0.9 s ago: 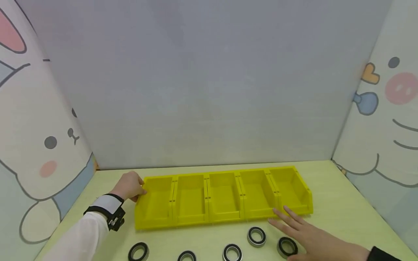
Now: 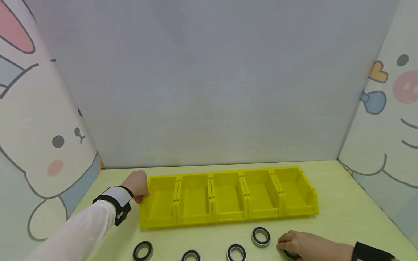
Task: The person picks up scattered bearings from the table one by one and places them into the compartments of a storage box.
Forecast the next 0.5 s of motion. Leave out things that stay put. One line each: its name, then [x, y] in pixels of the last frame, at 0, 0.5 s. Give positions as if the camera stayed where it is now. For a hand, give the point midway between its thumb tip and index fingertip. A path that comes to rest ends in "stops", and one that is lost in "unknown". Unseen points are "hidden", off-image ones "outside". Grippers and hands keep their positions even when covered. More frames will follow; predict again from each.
black and silver bearing: [291, 253] [291, 233]
right hand: [270, 243] [274, 229]

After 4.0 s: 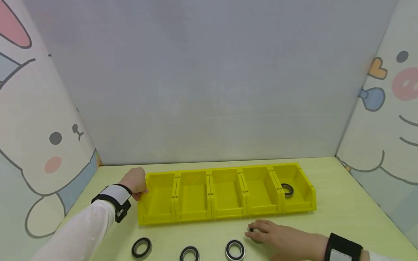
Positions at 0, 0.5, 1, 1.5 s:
black and silver bearing: [257, 233] [257, 235] [257, 236] [260, 206]
right hand: [244, 236] [242, 228] [242, 228] [244, 204]

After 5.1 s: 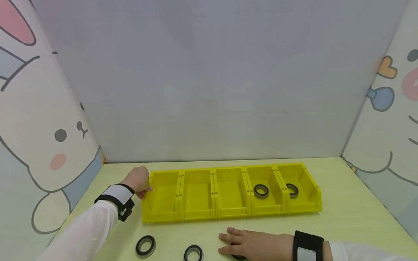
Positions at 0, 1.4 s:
black and silver bearing: [239, 254] [231, 220]
right hand: [221, 245] [221, 216]

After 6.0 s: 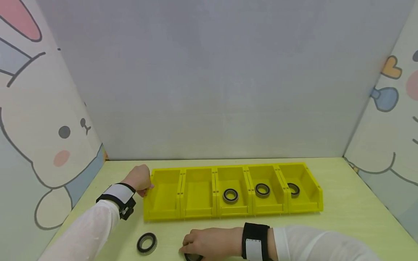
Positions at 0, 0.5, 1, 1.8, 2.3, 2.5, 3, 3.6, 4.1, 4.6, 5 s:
black and silver bearing: [193, 255] [193, 258] [188, 238] [191, 187] [194, 190] [195, 194] [195, 196] [197, 195] stops
right hand: [186, 245] [186, 248] [183, 231] [188, 185] [194, 186] [195, 189] [195, 190] [166, 205] [141, 248] [138, 250] [145, 244]

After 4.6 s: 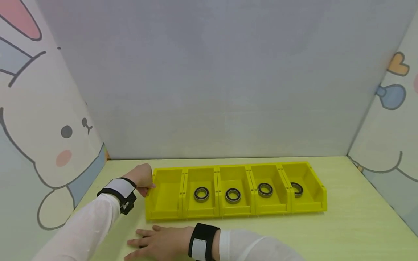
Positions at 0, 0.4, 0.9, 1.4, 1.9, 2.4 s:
black and silver bearing: [148, 248] [148, 251] [149, 252] [165, 230] [165, 194] [162, 202]
right hand: [140, 250] [147, 243] [150, 243] [164, 225] [165, 193] [164, 195]

